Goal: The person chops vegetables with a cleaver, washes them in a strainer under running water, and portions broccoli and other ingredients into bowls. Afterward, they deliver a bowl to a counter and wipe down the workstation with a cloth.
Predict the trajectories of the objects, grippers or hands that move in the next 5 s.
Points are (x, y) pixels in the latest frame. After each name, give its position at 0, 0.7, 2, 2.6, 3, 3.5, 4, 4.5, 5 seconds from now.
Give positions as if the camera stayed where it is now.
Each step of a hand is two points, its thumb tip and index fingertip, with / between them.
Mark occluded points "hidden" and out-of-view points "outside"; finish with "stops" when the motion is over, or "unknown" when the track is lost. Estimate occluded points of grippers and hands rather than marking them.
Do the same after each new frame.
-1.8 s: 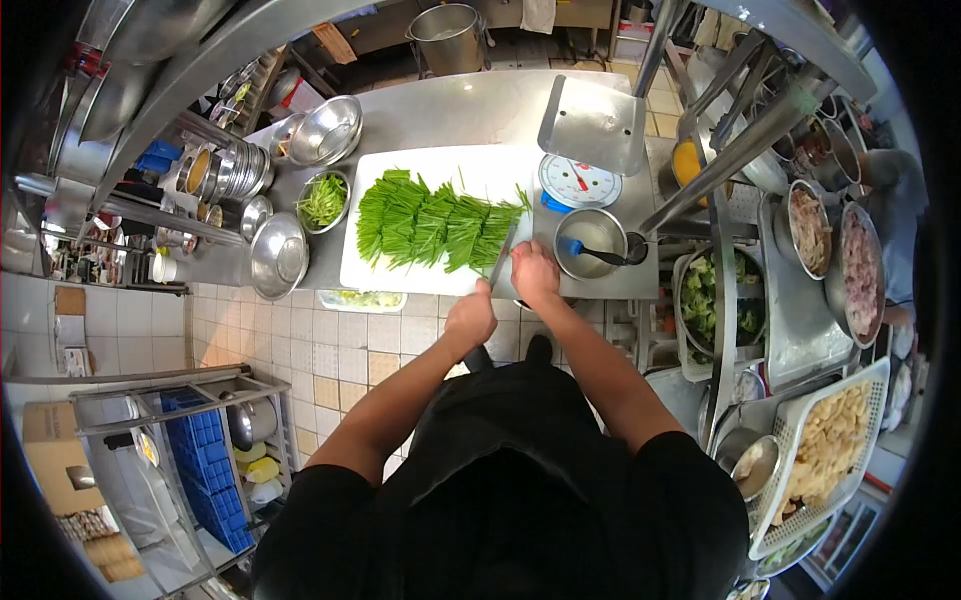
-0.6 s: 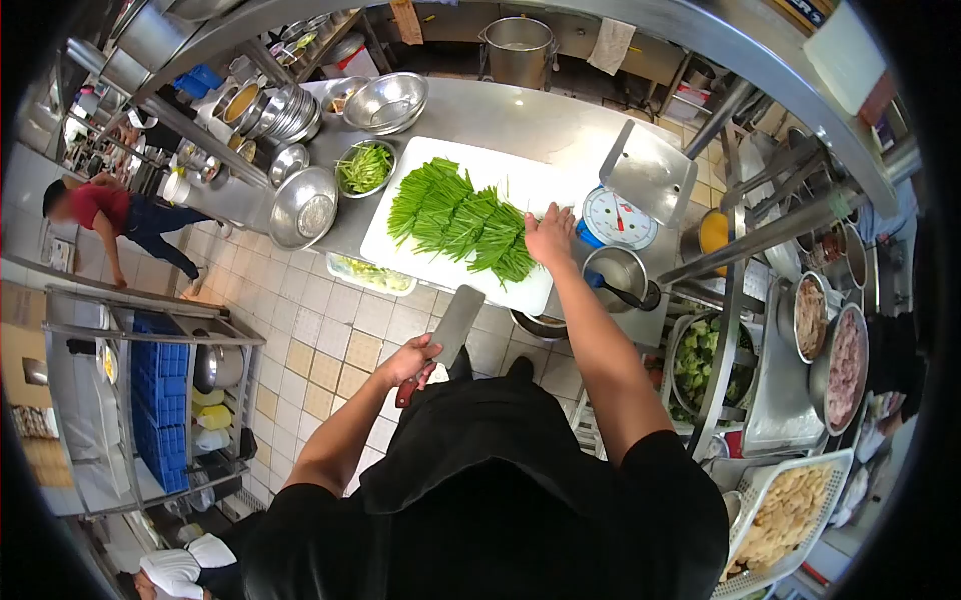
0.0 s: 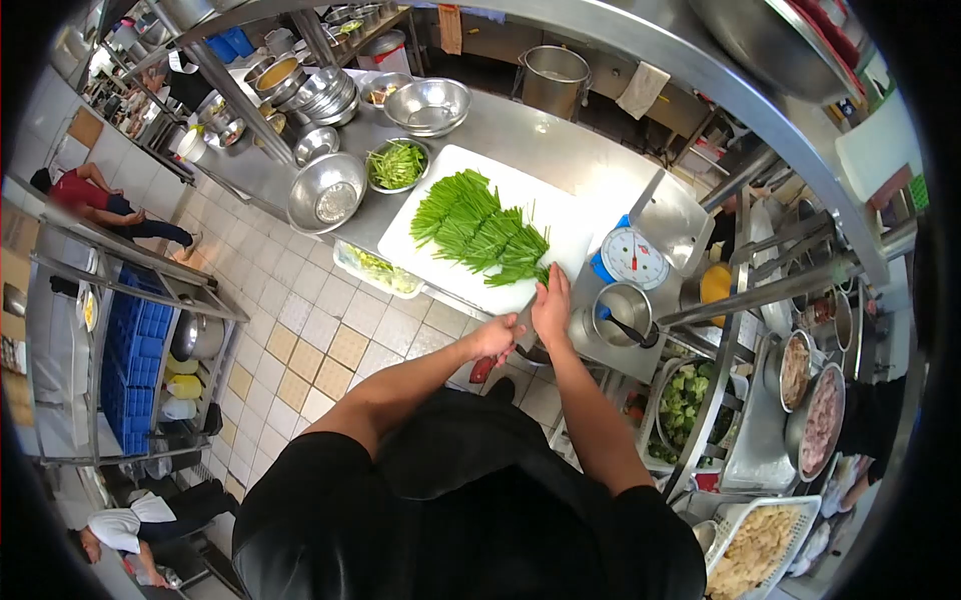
cleaver with red handle: (520, 325) (312, 231) (465, 307) (486, 283) (347, 227) (261, 246) (367, 286) (458, 286) (414, 257)
chopped green chives: (479, 228) (479, 228) (479, 228) (472, 224) (443, 205) (460, 217) (460, 217) (455, 214) (432, 195)
left hand: (525, 328)/(521, 331) (313, 231)/(315, 236) (448, 317)/(452, 323) (483, 290)/(482, 292) (345, 231)/(351, 232) (249, 264)/(257, 266) (349, 295)/(354, 301) (451, 293)/(452, 299) (411, 263)/(416, 266)
right hand: (541, 285)/(555, 265) (318, 189)/(326, 165) (506, 238)/(533, 224) (499, 233)/(530, 218) (345, 175)/(370, 148) (291, 182)/(306, 164) (509, 182)/(538, 188) (470, 233)/(502, 215) (422, 202)/(454, 181)

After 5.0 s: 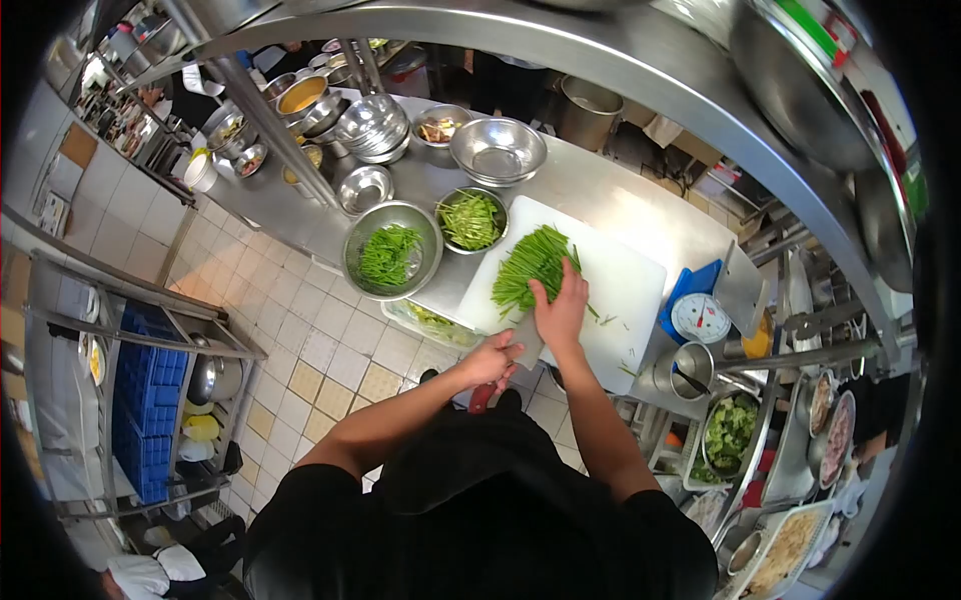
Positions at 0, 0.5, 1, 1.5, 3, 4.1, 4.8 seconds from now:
cleaver with red handle: (524, 339) (393, 302) (336, 323) (326, 322) (338, 329) (304, 327) (317, 306)
chopped green chives: (533, 267) (382, 258) (395, 257) stops
left hand: (523, 346)/(525, 347) (392, 306)/(391, 310) (321, 338)/(336, 337) (315, 343)/(324, 342) (334, 354)/(340, 353) (301, 351)/(308, 347) (315, 330)/(321, 328)
right hand: (535, 282)/(567, 260) (378, 251)/(397, 221) (374, 242)/(373, 233) (372, 235)/(370, 231) (401, 241)/(394, 240) (390, 241)/(394, 240) (399, 231)/(394, 227)

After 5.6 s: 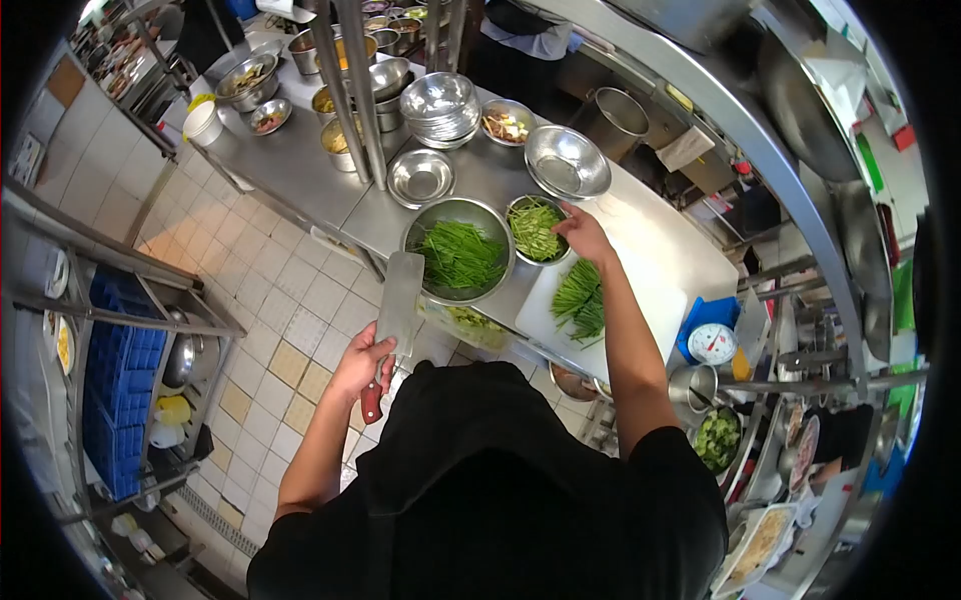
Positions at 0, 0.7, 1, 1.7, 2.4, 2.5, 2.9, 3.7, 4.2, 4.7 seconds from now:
cleaver with red handle: (398, 309) (450, 315) (484, 329) (543, 339) (574, 315) (556, 297) (453, 297) (466, 321) (559, 354) (598, 345)
chopped green chives: (458, 255) (458, 255) (458, 255) (583, 298) (597, 287) (585, 268) (451, 248) (460, 252) stops
left hand: (394, 341)/(400, 332) (444, 348)/(446, 342) (478, 361)/(478, 355) (536, 351)/(534, 355) (577, 319)/(573, 317) (569, 314)/(556, 300) (453, 297)/(456, 296) (444, 339)/(448, 339) (546, 370)/(544, 371) (597, 349)/(596, 352)
right hand: (565, 234)/(562, 204) (554, 240)/(553, 197) (570, 235)/(568, 217) (572, 281)/(592, 252) (589, 269)/(610, 246) (584, 261)/(606, 236) (455, 238)/(477, 206) (603, 242)/(617, 237) (593, 307)/(618, 282) (612, 300)/(636, 284)

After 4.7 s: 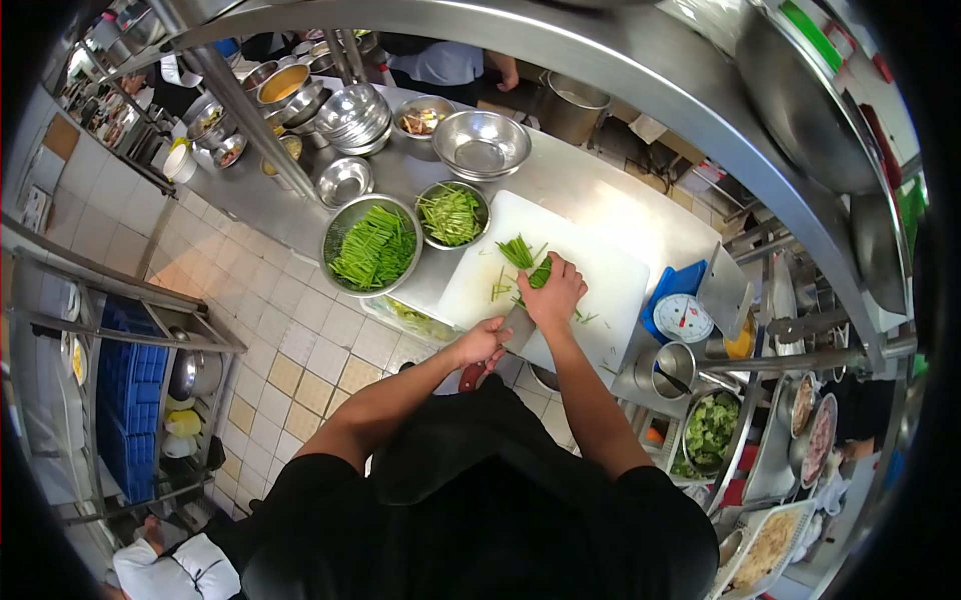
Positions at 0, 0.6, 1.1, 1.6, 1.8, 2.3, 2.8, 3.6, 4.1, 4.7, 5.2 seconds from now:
cleaver with red handle: (515, 327) (351, 289) (311, 290) (347, 333) (408, 332) (453, 291) (463, 302) (471, 291) (315, 281) (388, 293) (462, 273)
left hand: (513, 331)/(515, 335) (348, 290)/(354, 292) (300, 306)/(307, 299) (325, 351)/(331, 349) (393, 348)/(394, 351) (450, 310)/(448, 317) (459, 322)/(456, 328) (475, 318)/(471, 325) (318, 303)/(322, 306) (381, 323)/(385, 323) (436, 311)/(432, 304)
right hand: (524, 275)/(553, 255) (345, 231)/(375, 204) (338, 249)/(365, 209) (534, 232)/(564, 244) (508, 248)/(535, 244) (524, 294)/(533, 260) (536, 294)/(562, 274) (493, 266)/(494, 238) (347, 237)/(346, 215) (535, 257)/(567, 253) (576, 327)/(576, 306)

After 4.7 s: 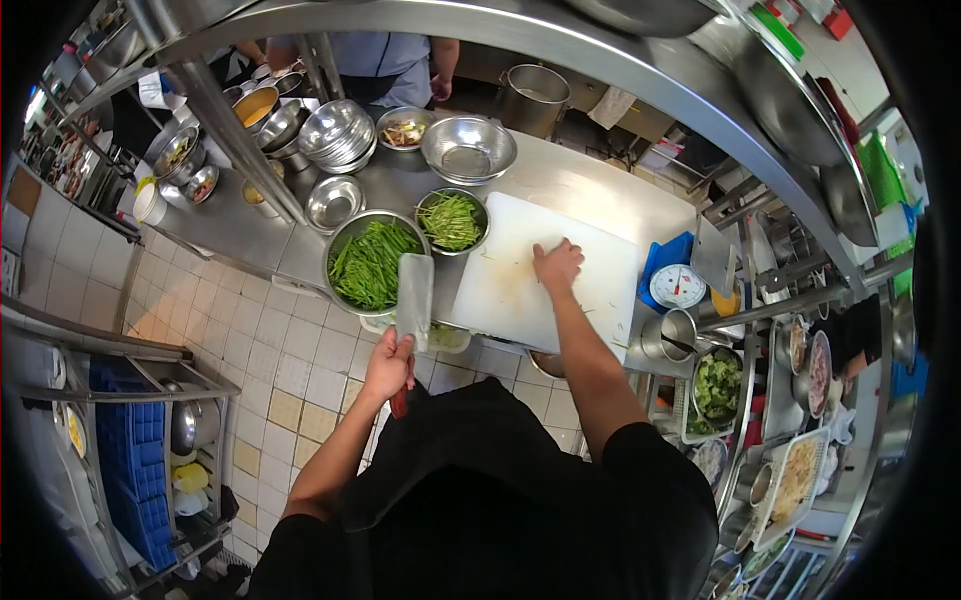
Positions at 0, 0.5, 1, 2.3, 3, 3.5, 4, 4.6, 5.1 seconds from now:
cleaver with red handle: (413, 306) (476, 276) (513, 290) (439, 241) (512, 251) (573, 281) (555, 271) (530, 290) (533, 308)
left hand: (411, 336)/(415, 336) (458, 317)/(452, 311) (498, 322)/(490, 318) (434, 265)/(430, 274) (494, 292)/(491, 280) (552, 311)/(550, 295) (532, 306)/(531, 291) (518, 312)/(514, 317) (519, 331)/(517, 333)
right hand: (539, 250)/(567, 243) (586, 311)/(583, 291) (571, 303)/(571, 284) (469, 217)/(465, 209) (626, 268)/(627, 263) (621, 337)/(620, 333) (606, 330)/(633, 316) (635, 365)/(642, 339) (624, 370)/(631, 357)

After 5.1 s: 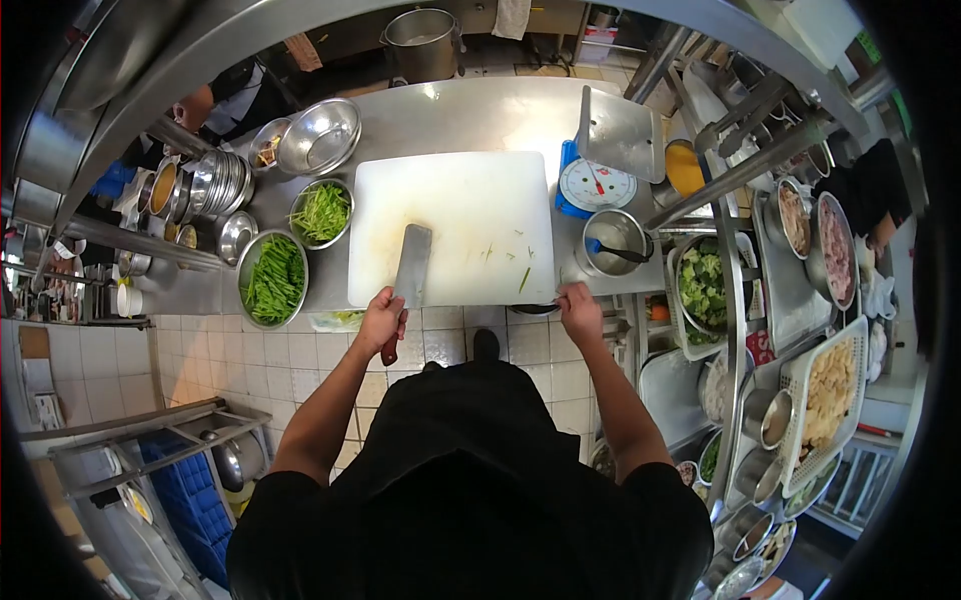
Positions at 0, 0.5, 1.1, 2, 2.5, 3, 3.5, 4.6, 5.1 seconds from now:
cleaver with red handle: (411, 270) (396, 300) (407, 302) (522, 268) (372, 441) (313, 579) outside outside outside
left hand: (403, 299)/(402, 302) (390, 327)/(393, 324) (412, 326)/(416, 332) (530, 304)/(531, 307) (403, 460)/(407, 456) (340, 583)/(335, 580) outside outside outside
right hand: (560, 304)/(562, 286) (557, 297)/(557, 275) (549, 285)/(546, 280) (518, 253)/(525, 228) (358, 447)/(348, 416) (306, 583)/(290, 571) outside outside (263, 571)/(259, 562)

